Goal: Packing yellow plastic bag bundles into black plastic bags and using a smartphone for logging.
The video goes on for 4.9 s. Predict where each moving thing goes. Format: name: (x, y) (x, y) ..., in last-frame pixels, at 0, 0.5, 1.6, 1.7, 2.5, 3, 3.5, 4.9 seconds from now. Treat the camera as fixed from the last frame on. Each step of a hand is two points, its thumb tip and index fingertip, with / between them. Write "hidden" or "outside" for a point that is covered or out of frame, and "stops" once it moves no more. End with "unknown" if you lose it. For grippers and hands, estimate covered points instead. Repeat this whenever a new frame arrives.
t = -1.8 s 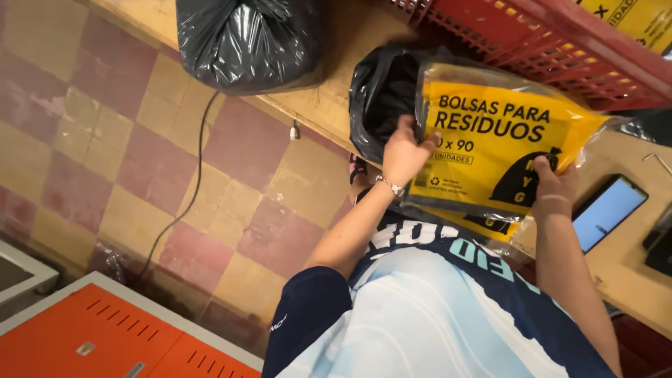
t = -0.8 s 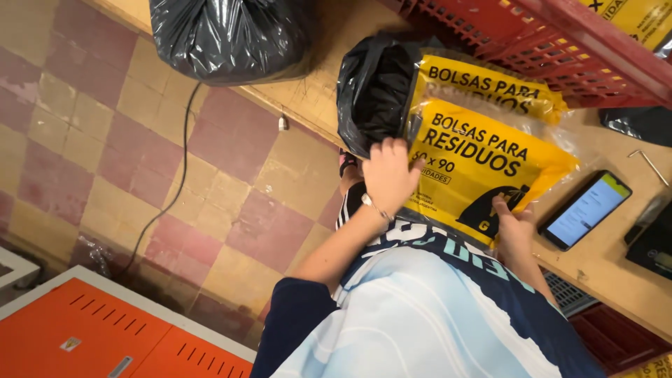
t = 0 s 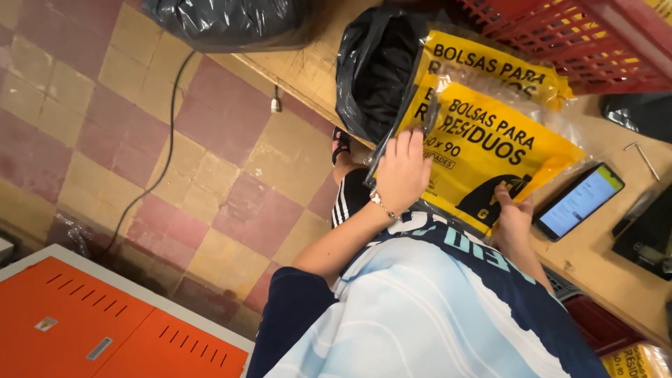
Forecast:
bundle of yellow trash bag packs: (491, 155) (484, 153) (499, 162) (507, 166) (499, 158) (511, 171) (491, 157) (505, 129)
left hand: (428, 156)/(418, 133) (419, 156)/(404, 134) (438, 148)/(436, 149) (449, 162)/(451, 159) (429, 150)/(426, 140) (442, 166)/(447, 163) (419, 160)/(406, 148) (442, 124)/(438, 98)
right hand: (500, 186)/(516, 178) (502, 182)/(520, 180) (500, 183)/(518, 182) (502, 185)/(518, 183) (504, 186)/(522, 181) (507, 184)/(524, 183) (502, 187)/(522, 181) (515, 143)/(530, 135)

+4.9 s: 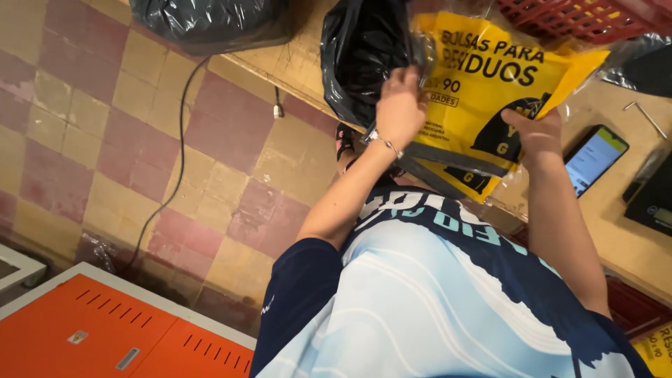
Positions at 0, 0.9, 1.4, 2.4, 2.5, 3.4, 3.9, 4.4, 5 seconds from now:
bundle of yellow trash bag packs: (488, 94) (497, 127) (480, 100) (457, 89) stops
bundle of yellow trash bag packs: hidden hidden outside outside outside (443, 105) (463, 112) (487, 126) (523, 139)
left hand: (426, 97)/(420, 73) (439, 117)/(423, 97) (423, 68)/(412, 35) outside outside (417, 95)/(407, 64) (432, 146)/(420, 93) (457, 172)/(455, 122) (550, 125)/(542, 82)
right hand: (501, 109)/(517, 99) (498, 151)/(524, 143) (532, 129)/(551, 127) outside outside (490, 192)/(497, 155) (549, 220)/(557, 201) (537, 201)/(555, 179) (525, 170)/(520, 145)

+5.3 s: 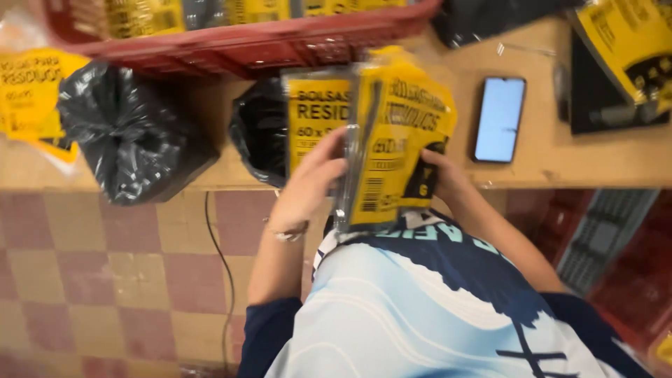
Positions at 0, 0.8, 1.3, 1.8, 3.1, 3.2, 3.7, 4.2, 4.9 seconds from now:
bundle of yellow trash bag packs: (397, 142) (463, 116) (477, 105) (453, 103) (355, 126) stops
bundle of yellow trash bag packs: (147, 16) (147, 16) (147, 16) (147, 16) outside outside outside (236, 25) (335, 125)
left hand: (346, 162)/(349, 125) (428, 147)/(418, 117) (433, 113)/(440, 98) (424, 135)/(407, 102) (285, 147)/(270, 128) (265, 142)/(257, 128) (238, 137)/(237, 125) (230, 116)/(229, 106) (293, 156)/(291, 132)
right hand: (416, 148)/(409, 143) (458, 125)/(453, 126) (488, 109)/(479, 112) (463, 102)/(451, 109) outside outside outside unknown

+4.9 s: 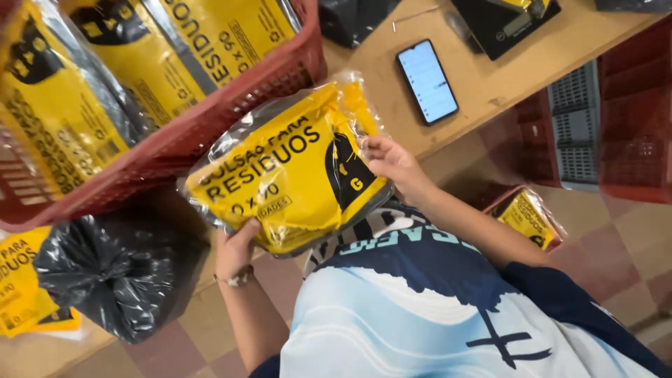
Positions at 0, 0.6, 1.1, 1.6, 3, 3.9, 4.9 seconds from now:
bundle of yellow trash bag packs: (289, 168) (312, 160) (312, 159) (311, 156) (302, 156) (308, 187) (295, 164)
left hand: (264, 215)/(252, 195) (261, 203)/(257, 204) (262, 209)/(257, 212) (263, 209)/(256, 211) (263, 184)/(254, 191) (260, 219)/(258, 213) (279, 196)/(277, 202)
right hand: (369, 163)/(365, 142) (428, 137)/(420, 126) (452, 112)/(441, 103) (452, 110)/(444, 96) (359, 167)/(354, 150) (361, 164)/(358, 151) (343, 148)/(359, 142)

